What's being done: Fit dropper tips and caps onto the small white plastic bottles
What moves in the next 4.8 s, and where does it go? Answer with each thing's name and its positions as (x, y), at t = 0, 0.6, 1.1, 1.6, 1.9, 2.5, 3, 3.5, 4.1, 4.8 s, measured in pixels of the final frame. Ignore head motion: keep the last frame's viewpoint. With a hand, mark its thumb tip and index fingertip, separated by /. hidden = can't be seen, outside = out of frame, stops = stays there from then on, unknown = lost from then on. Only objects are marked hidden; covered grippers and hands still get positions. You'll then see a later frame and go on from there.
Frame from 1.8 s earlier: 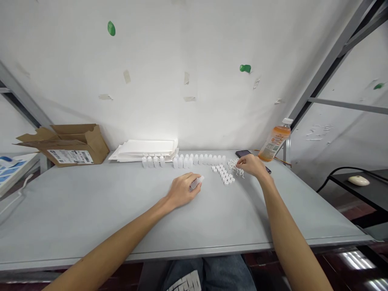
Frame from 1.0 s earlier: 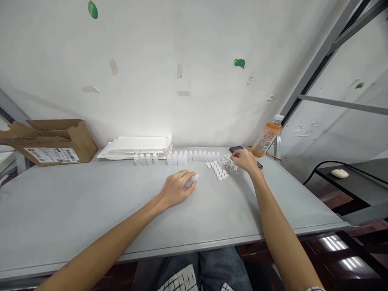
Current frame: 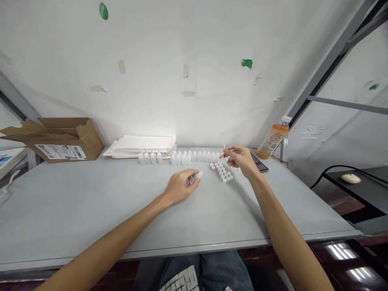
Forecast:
thin white dropper tip: (224, 149) (200, 165) (197, 165) stops
left hand: (198, 179)/(199, 175) (199, 177)/(199, 172) (198, 176)/(198, 171) (198, 174)/(198, 167) (197, 172)/(197, 168) (198, 172)/(196, 166) (198, 172)/(195, 167) (198, 172)/(195, 169) (198, 173)/(194, 172) (198, 171)/(195, 168)
right hand: (222, 150)/(225, 153) (203, 160)/(205, 163) (202, 160)/(205, 163) (201, 164)/(200, 164) (198, 166)/(198, 167) (200, 167)/(196, 167) (200, 168)/(196, 168) (199, 167)/(198, 169) (198, 170)/(198, 169) (200, 166)/(198, 167)

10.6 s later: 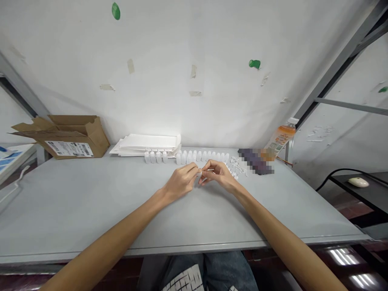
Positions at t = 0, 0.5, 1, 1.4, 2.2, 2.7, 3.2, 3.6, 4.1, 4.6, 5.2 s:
small white plastic bottle: (197, 177) (200, 169) (195, 167) (192, 168) (194, 174) stops
thin white dropper tip: (201, 170) (206, 163) (202, 167) (203, 187) stops
white pointed bottle cap: hidden hidden hidden hidden (217, 165) (217, 166) (209, 168) (202, 171) stops
left hand: (195, 174)/(200, 179) (203, 168)/(204, 163) (199, 164)/(198, 163) (199, 166)/(194, 166) (199, 175)/(197, 174) (199, 176)/(198, 175) (200, 175)/(199, 174) (202, 175)/(201, 172) (203, 175)/(204, 173) (202, 176)/(204, 173) (201, 177)/(204, 177)
right hand: (203, 173)/(205, 173) (209, 161)/(207, 165) (199, 171)/(204, 163) (199, 171)/(202, 164) (225, 162)/(225, 162) (222, 165)/(218, 166) (214, 165)/(213, 167) (206, 168)/(206, 170) (204, 171)/(205, 171) (203, 172)/(201, 175) (202, 168)/(205, 177)

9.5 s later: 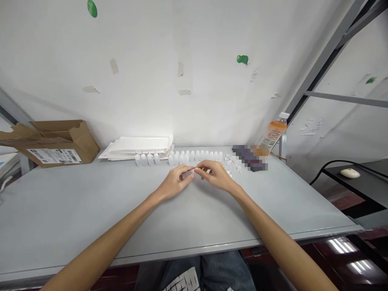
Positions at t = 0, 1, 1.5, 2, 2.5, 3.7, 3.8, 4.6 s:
white pointed bottle cap: (193, 171) (192, 169) (194, 172) (191, 163) (193, 167) (194, 169) stops
left hand: (194, 175)/(198, 173) (193, 172)/(197, 172) (194, 175)/(198, 174) (191, 168)/(192, 162) (193, 172)/(192, 168) (192, 171)/(194, 171) stops
right hand: (195, 170)/(195, 174) (196, 167)/(198, 175) (195, 169)/(202, 180) (211, 153)/(211, 161) (204, 161)/(202, 161) (201, 165)/(200, 170) (201, 165)/(200, 170) (200, 167)/(199, 173)

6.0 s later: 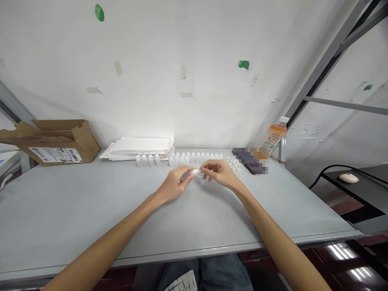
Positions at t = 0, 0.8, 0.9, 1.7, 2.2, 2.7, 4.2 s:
small white plastic bottle: (189, 174) (189, 173) (183, 172) (125, 163) (130, 162) (135, 162) (135, 162)
white pointed bottle cap: (196, 171) (196, 171) (189, 168) (127, 158) (131, 157) hidden (132, 157)
left hand: (194, 175)/(197, 172) (194, 174)/(194, 170) (188, 172)/(187, 167) (134, 161)/(129, 160) (138, 166)/(133, 159) (145, 155)/(146, 151) (196, 178)/(196, 176)
right hand: (201, 170)/(200, 173) (200, 168)/(198, 171) (203, 165)/(199, 163) (206, 162)/(206, 168) (206, 162)/(208, 171) (206, 165)/(209, 173) (231, 167)/(230, 167)

